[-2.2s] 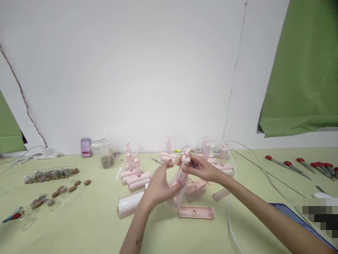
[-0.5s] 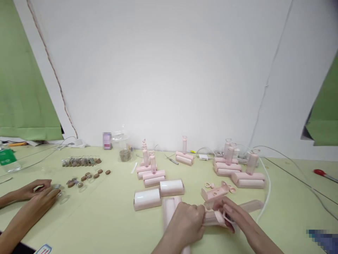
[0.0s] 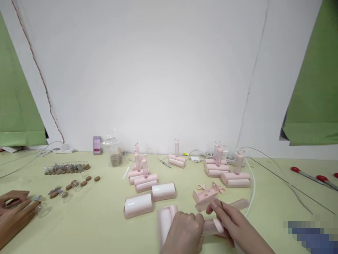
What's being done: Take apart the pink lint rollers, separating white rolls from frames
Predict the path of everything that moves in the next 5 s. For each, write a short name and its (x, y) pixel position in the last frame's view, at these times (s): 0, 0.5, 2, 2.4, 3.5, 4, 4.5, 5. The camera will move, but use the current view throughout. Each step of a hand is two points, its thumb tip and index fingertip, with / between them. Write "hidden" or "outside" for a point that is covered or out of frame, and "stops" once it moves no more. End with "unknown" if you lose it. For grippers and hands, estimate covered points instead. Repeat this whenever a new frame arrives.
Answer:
white lint roll: (164, 222) (166, 218) (193, 230) (214, 221) (188, 208) (190, 228) (172, 208) (167, 201)
pink roller frame: (174, 212) (176, 208) (182, 214) (214, 208) (198, 206) (203, 228) (181, 204) (175, 193)
translucent pink roller handle: (209, 227) (209, 230) (188, 203) (213, 188) (215, 203) (221, 221) (197, 182) (194, 180)
pink handle cap with loop: (218, 226) (220, 229) (208, 189) hidden hidden hidden hidden hidden
clear roller cover: hidden hidden (197, 235) (216, 229) hidden (190, 218) stops
thin metal pry tool: (222, 216) (227, 214) (198, 203) (210, 204) (244, 206) (252, 220) (228, 199) (211, 185)
left hand: (196, 232)/(199, 227) (198, 233)/(201, 233) (189, 218)/(181, 191) (194, 245)/(183, 199) (200, 207)/(195, 199) (200, 224)/(199, 220) (174, 195)/(179, 195) (177, 200)/(168, 190)
right hand: (209, 201)/(206, 214) (213, 207)/(208, 227) (190, 203)/(187, 198) (208, 183)/(207, 179) (220, 195)/(215, 196) (224, 205)/(232, 218) (202, 179)/(204, 176) (206, 183)/(206, 191)

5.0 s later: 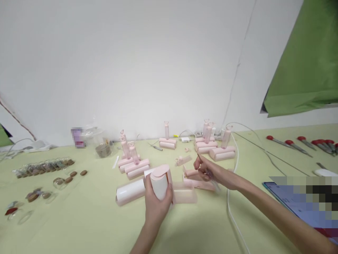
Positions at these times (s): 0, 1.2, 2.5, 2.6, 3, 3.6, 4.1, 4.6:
white lint roll: (160, 186) (175, 180) (155, 174) (152, 178) (158, 181) (167, 189) (170, 192) (169, 192)
pink roller frame: (167, 176) (182, 166) (189, 157) (190, 162) (194, 166) stops
thin metal pry tool: (202, 163) (196, 185) (198, 144) (197, 148) (196, 161) (191, 202) (193, 201) (195, 204)
round pink end cap: hidden hidden hidden hidden (161, 171) (170, 181) (174, 184) (174, 185)
left hand: (169, 183)/(160, 175) (182, 180)/(173, 172) (159, 161)/(151, 163) (158, 164)/(147, 165) (165, 179)/(156, 170) (171, 190)/(165, 178) (174, 193)/(168, 180) (173, 195)/(169, 180)
right hand: (197, 162)/(198, 169) (187, 172)/(195, 190) (190, 143)/(191, 145) (192, 148)/(193, 148) (195, 152)/(193, 157) (190, 196)/(184, 209) (194, 199)/(190, 211) (195, 200)/(193, 213)

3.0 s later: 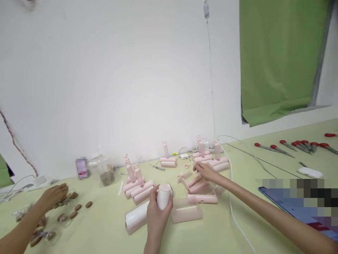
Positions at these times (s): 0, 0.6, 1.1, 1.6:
white lint roll: (164, 198) (172, 205) (175, 207) (175, 207)
thin metal pry tool: (195, 175) (194, 212) (196, 211) (198, 213)
round pink end cap: (165, 188) (174, 196) (178, 199) (178, 199)
left hand: (169, 195)/(160, 187) (176, 205)/(170, 194) (179, 208)/(172, 196) (178, 210)/(173, 195)
right hand: (192, 166)/(192, 171) (192, 206)/(189, 221) (196, 208)/(194, 221) (197, 210)/(197, 222)

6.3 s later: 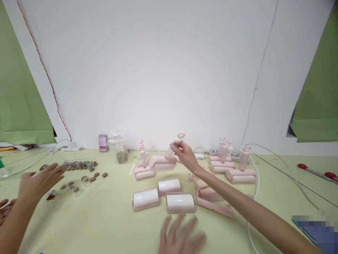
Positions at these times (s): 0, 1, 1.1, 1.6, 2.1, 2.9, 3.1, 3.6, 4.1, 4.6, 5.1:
thin metal pry tool: (182, 171) (222, 209) (221, 196) (227, 202) (233, 193) (206, 168) (201, 186) (218, 196) (241, 210) (215, 196) (196, 186)
white lint roll: (164, 167) (175, 229) (177, 237) (176, 242) (182, 235) (190, 225) (193, 218) (184, 197) (187, 219) (173, 208) (178, 206)
pink roller frame: (163, 160) (190, 234) (184, 235) (187, 241) (189, 229) (192, 213) (194, 208) (195, 200) (199, 219) (182, 207) (185, 201)
translucent pink roller handle: (172, 149) (195, 210) (188, 201) (195, 209) (210, 224) (193, 195) (194, 193) (215, 194) (214, 214) (195, 176) (190, 179)
pink handle cap with loop: (180, 138) (202, 196) (191, 188) (209, 196) (235, 213) (210, 172) hidden hidden hidden hidden hidden
clear roller cover: hidden hidden hidden hidden hidden (192, 231) (193, 223) (188, 211) (181, 197) stops
right hand: (172, 147)/(171, 149) (212, 209)/(209, 199) (218, 199)/(214, 196) (216, 207)/(211, 196) (218, 197)/(226, 215) (201, 171)/(205, 170) (193, 188)/(194, 184) (223, 201)/(214, 189) (217, 203)/(215, 211) (195, 178)/(193, 174) (198, 187)/(198, 198)

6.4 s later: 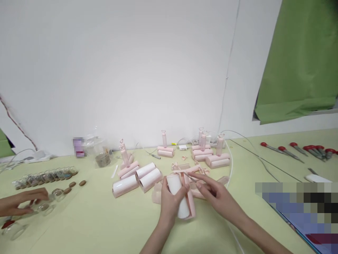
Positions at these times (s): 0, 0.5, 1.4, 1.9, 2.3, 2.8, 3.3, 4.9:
thin metal pry tool: (194, 179) (179, 171) (175, 166) (166, 200) (171, 189) (171, 191) (181, 177) hidden
white lint roll: (178, 196) (175, 206) (147, 192) (142, 182) (153, 188) (154, 191) (153, 186) (136, 196)
pink roller frame: (190, 198) (188, 208) (173, 182) stops
round pink end cap: hidden hidden (156, 231) (162, 207) hidden hidden hidden hidden
round pink end cap: hidden hidden hidden (142, 175) (157, 183) (159, 185) (174, 171) hidden
pink lint roller head with white roll: (128, 170) (128, 170) (128, 170) (128, 170) (128, 170) (128, 170) (128, 170) (139, 174)
translucent pink roller handle: (125, 158) (125, 158) (125, 158) (125, 158) (125, 158) (125, 158) (125, 158) (133, 159)
pink handle cap with loop: hidden hidden (122, 149) (122, 149) (122, 149) (122, 149) (122, 149) (129, 150)
left hand: (189, 186)/(180, 182) (187, 196)/(178, 183) (149, 176)/(142, 177) (147, 180)/(139, 176) (156, 190)/(152, 179) (155, 195)/(154, 186) (156, 192)/(151, 177) (142, 153)/(137, 151)
right hand: (194, 186)/(189, 170) (174, 179)/(174, 183) (170, 169)/(172, 170) (170, 213)/(167, 207) (172, 191)/(178, 201) (173, 194)/(179, 205) (180, 180)/(189, 190) unknown

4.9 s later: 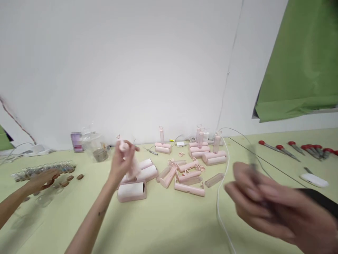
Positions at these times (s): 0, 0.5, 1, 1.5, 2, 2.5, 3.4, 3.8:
thin metal pry tool: hidden (205, 195) (205, 197) (189, 172) (191, 174) (193, 176) (191, 188) (187, 157)
pink lint roller head with white roll: (133, 169) (164, 214) (165, 206) (182, 208) (181, 200) (180, 197) (172, 213) (163, 205)
translucent pink roller handle: (127, 155) (178, 195) (189, 210) (177, 185) (180, 184) (179, 182) (199, 206) (182, 167)
pink handle cap with loop: (123, 146) (183, 186) (198, 205) (188, 172) (197, 168) hidden hidden hidden
clear roller cover: hidden hidden hidden (180, 216) (181, 209) (181, 205) (182, 204) (183, 203)
left hand: (136, 149)/(132, 147) (186, 197)/(189, 195) (195, 211)/(185, 215) (182, 190)/(170, 164) (175, 210)/(170, 184) (175, 206)/(171, 187) (176, 199)/(178, 201) (166, 189)/(169, 188)

